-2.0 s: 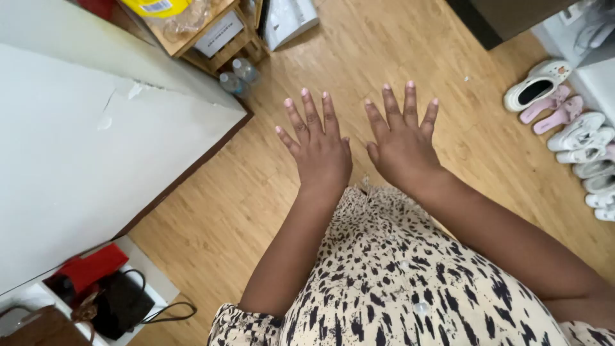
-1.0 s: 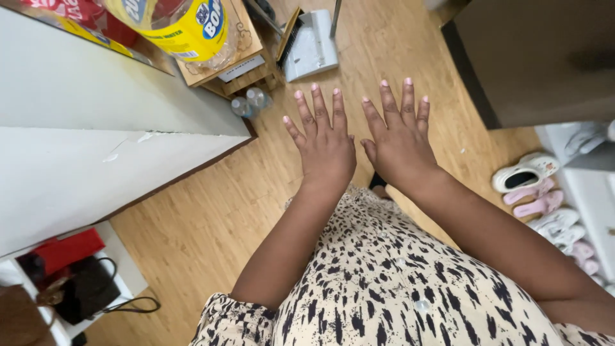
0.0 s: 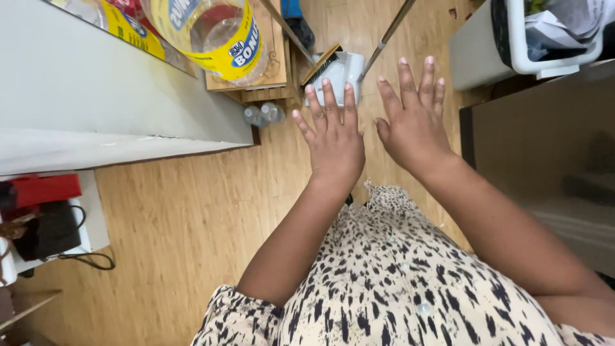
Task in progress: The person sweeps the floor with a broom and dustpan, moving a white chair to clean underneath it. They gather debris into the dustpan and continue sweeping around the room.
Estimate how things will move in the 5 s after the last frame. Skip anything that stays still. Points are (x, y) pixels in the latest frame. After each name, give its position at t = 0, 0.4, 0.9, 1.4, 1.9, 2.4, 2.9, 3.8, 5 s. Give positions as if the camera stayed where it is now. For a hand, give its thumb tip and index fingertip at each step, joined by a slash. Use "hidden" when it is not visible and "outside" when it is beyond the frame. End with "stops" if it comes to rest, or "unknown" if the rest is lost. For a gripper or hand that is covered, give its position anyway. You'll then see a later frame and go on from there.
white long-handled dustpan: (338, 77) (338, 77) (338, 77) (338, 77) (345, 19) (330, 31) (336, 23) (341, 1) (353, 47)
yellow broom with black bristles: (309, 56) (309, 56) (309, 56) (309, 56) (309, 56) (309, 56) (309, 56) (298, 42) (378, 252)
left hand: (361, 133)/(345, 85) (369, 82)/(359, 23) (398, 34)/outside (428, 27)/outside (391, 20)/outside (375, 13)/outside outside outside/(298, 19) (333, 65)/(328, 73)
right hand: (377, 124)/(381, 81) (388, 70)/(393, 23) (418, 8)/outside outside (393, 7)/outside outside outside outside (351, 44)/(326, 78)

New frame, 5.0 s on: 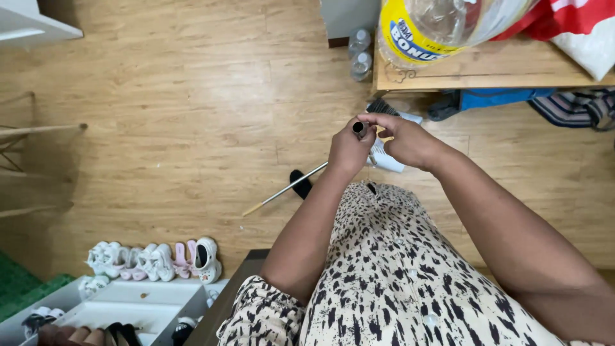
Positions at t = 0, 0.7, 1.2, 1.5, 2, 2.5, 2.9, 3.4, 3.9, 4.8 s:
white long-handled dustpan: (390, 152) (317, 174) (242, 159) (207, 153) (178, 154) (164, 148) (155, 153) (154, 154) (171, 169) (192, 180)
yellow broom with black bristles: (312, 173) (312, 173) (312, 173) (312, 173) (312, 173) (312, 173) (312, 173) (236, 156) (246, 155) (248, 152)
left hand: (374, 129)/(368, 122) (299, 167)/(299, 148) (232, 174)/(228, 157) (196, 182)/(189, 166) (174, 183)/(173, 171) (171, 183)/(171, 176) (155, 187)/(159, 181) (152, 191)/(158, 186) (152, 208)/(157, 203) (143, 213)/(152, 206)
right hand: (390, 150)/(359, 119) (308, 170)/(283, 149) (257, 166)/(240, 145) (238, 166)/(222, 152) (225, 162)/(215, 156) (226, 155)/(220, 155) (233, 153)/(228, 153) (245, 151)/(242, 152) (246, 153)/(248, 155) (252, 146)/(247, 150)

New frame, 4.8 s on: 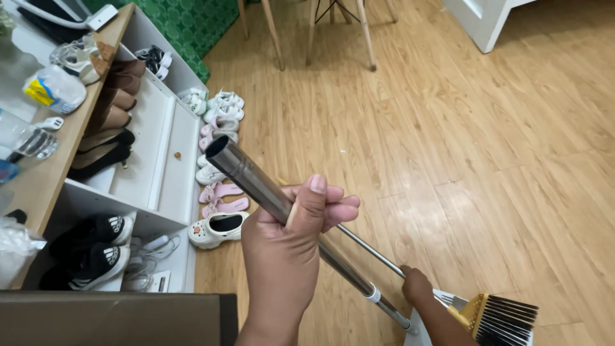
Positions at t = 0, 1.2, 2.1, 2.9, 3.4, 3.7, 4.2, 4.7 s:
white long-handled dustpan: (452, 322) outside outside outside outside outside outside outside
yellow broom with black bristles: (396, 269) (525, 267) hidden hidden hidden hidden hidden hidden
left hand: (315, 180)/(333, 195) (461, 269)/(471, 271) outside outside outside outside outside outside
right hand: (411, 279)/(400, 267) (552, 302)/(558, 292) unknown

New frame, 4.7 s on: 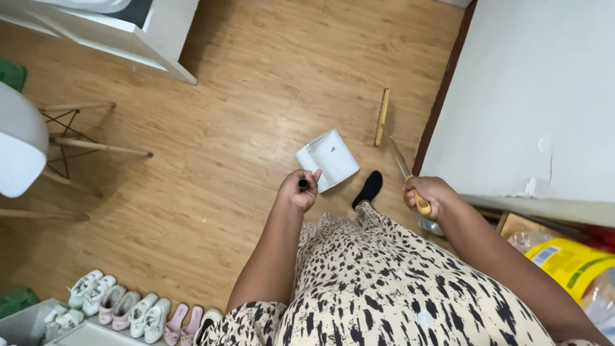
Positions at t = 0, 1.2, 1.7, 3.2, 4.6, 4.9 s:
white long-handled dustpan: (328, 160) (380, 32) outside outside outside outside
yellow broom with black bristles: (392, 142) (443, 42) outside outside outside outside
left hand: (308, 172)/(310, 171) (371, 47)/(373, 47) (376, 1)/(380, 3) outside outside (292, 16)/(288, 14)
right hand: (406, 189)/(406, 189) (448, 82)/(449, 84) (456, 30)/(455, 31) outside outside (392, 11)/(388, 15)

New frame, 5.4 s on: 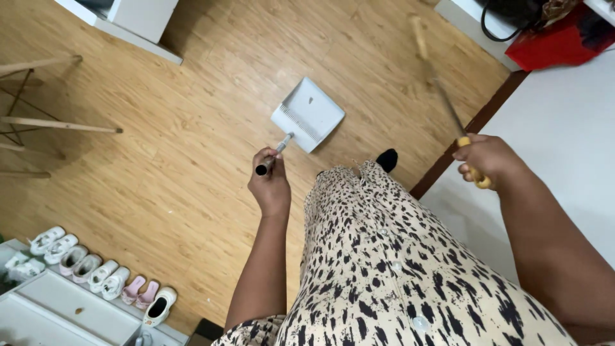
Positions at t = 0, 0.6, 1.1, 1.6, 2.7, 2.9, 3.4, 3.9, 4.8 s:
white long-handled dustpan: (307, 114) (332, 107) (326, 109) (333, 106) (375, 107) (370, 108) (355, 114) (317, 118) (316, 119)
yellow broom with black bristles: (442, 91) (377, 136) (448, 122) (394, 138) (420, 143) (455, 128) (392, 137) (459, 118) (455, 118)
left hand: (279, 155)/(275, 153) (301, 144)/(297, 139) (302, 140)/(300, 135) (314, 138)/(314, 134) (353, 129)/(354, 124) (346, 129)/(347, 123) (336, 137)/(336, 132) (286, 139)/(285, 135) (285, 139)/(284, 137)
right hand: (455, 156)/(454, 143) (378, 197)/(381, 188) (457, 180)/(459, 171) (394, 196)/(395, 189) (445, 210)/(443, 196) (482, 205)/(479, 188) (417, 200)/(417, 188) (463, 165)/(464, 162) (466, 182)/(467, 167)

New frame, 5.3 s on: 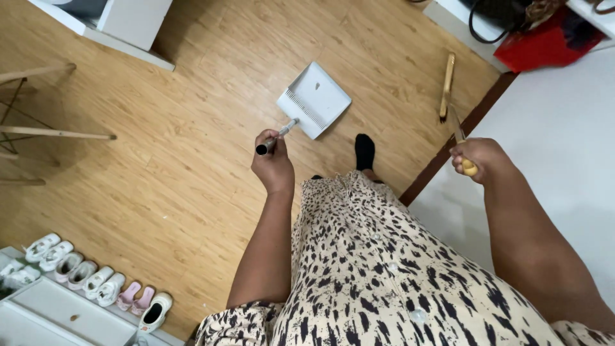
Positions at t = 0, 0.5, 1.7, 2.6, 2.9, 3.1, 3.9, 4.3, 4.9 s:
white long-handled dustpan: (314, 100) (309, 92) (268, 107) (253, 143) (234, 175) (234, 176) (228, 184) (231, 183) (237, 183)
yellow broom with black bristles: (454, 115) (376, 79) (357, 37) (331, 52) (321, 102) (295, 146) (306, 131) (279, 151) (354, 146)
left hand: (280, 140)/(276, 133) (278, 138)/(274, 135) (256, 156)/(249, 153) (237, 184)/(229, 182) (231, 201)/(224, 199) (236, 205)/(229, 203) (232, 211)/(225, 208) stops
right hand: (452, 149)/(456, 150) (404, 141)/(401, 126) (385, 89)/(386, 86) (408, 89)/(396, 73) (363, 139)/(360, 126) (347, 185)/(339, 163) (344, 170)/(343, 150) (363, 171)/(350, 156) (379, 178)/(379, 174)

